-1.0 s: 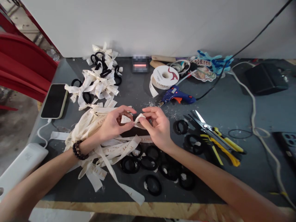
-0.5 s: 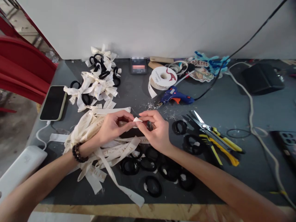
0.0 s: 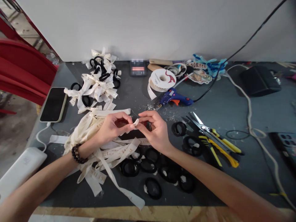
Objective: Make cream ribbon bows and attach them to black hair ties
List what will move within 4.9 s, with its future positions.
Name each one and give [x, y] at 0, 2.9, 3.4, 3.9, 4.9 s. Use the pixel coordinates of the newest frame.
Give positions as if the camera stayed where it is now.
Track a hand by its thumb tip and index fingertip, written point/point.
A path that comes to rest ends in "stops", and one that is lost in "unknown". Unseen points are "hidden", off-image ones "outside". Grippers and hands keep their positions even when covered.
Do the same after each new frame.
left hand: [137, 126]/[131, 126] [135, 119]/[131, 123] [135, 118]/[131, 122] [134, 117]/[131, 121] [133, 119]/[132, 124]

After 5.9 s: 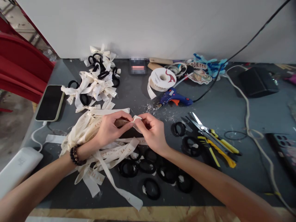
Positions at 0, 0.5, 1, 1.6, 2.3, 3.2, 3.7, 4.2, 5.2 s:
left hand: [135, 124]/[133, 122] [135, 126]/[132, 127] [137, 128]/[133, 127] [135, 124]/[131, 125] [133, 124]/[130, 122] [133, 123]/[131, 122] [135, 124]/[130, 124] [130, 121]/[127, 120] [132, 118]/[126, 107]

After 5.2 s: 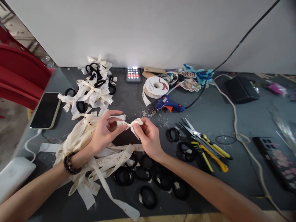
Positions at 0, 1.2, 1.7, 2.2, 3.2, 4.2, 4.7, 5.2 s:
left hand: [128, 126]/[122, 114] [129, 127]/[125, 116] [129, 129]/[123, 116] [128, 129]/[121, 114] [132, 131]/[125, 120] [130, 129]/[127, 126] [126, 127]/[126, 126] [122, 127]/[123, 128]
right hand: [134, 125]/[134, 126] [131, 127]/[131, 128] [129, 130]/[130, 132] [130, 128]/[131, 131] [131, 126]/[132, 131] [129, 129]/[136, 136] [131, 128]/[132, 129] [143, 126]/[138, 125]

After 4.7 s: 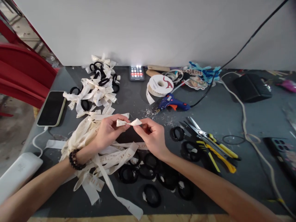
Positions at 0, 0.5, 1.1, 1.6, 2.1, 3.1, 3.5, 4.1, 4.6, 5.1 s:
cream ribbon bow: [129, 123] [131, 123] [136, 131] [140, 134] [140, 134] [139, 131] [139, 130] [139, 131] stops
blue hot glue gun: [171, 102] [171, 102] [170, 101] [172, 102] [183, 95] [169, 104] [170, 105] [169, 105] [179, 103] [161, 105]
left hand: [130, 125]/[130, 123] [126, 124]/[127, 125] [125, 131]/[134, 135] [131, 138]/[137, 141] [131, 138]/[137, 141] [127, 133]/[135, 136] [126, 132]/[136, 135] [128, 132]/[136, 135] [132, 132]/[136, 136] [130, 134]/[136, 138]
right hand: [134, 126]/[136, 127] [147, 124]/[141, 123] [169, 106]/[175, 98] [170, 108]/[178, 106] [180, 103]/[187, 93] [168, 108]/[177, 110] [168, 108]/[178, 108] [166, 110]/[178, 109] [176, 111]/[183, 107] [163, 114]/[167, 114]

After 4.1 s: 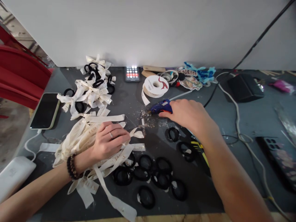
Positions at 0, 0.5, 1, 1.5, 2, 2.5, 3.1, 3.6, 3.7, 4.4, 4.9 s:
blue hot glue gun: [164, 107] [173, 104] [153, 108] [149, 110] [149, 111] [147, 111] [174, 104] [169, 105] [160, 105] stops
right hand: [161, 111]/[173, 110] [171, 112]/[178, 108] [157, 115]/[161, 116] [156, 117]/[163, 119] [156, 116]/[160, 118] [155, 115]/[159, 118] [175, 111]/[180, 111] [169, 108]/[178, 105] [169, 96]/[172, 93] [136, 67]/[132, 67] [138, 66]/[134, 67]

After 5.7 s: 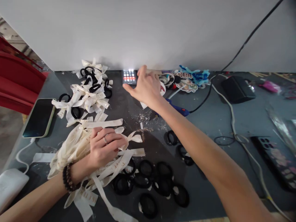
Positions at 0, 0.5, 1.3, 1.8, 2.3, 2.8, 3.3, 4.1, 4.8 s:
right hand: [125, 86]/[134, 73] [128, 75]/[130, 69] [134, 112]/[127, 114] [140, 95]/[130, 96] [132, 73]/[128, 70] [131, 73]/[128, 71] [139, 73]/[134, 77] [140, 71]/[136, 76] [144, 155]/[147, 158]

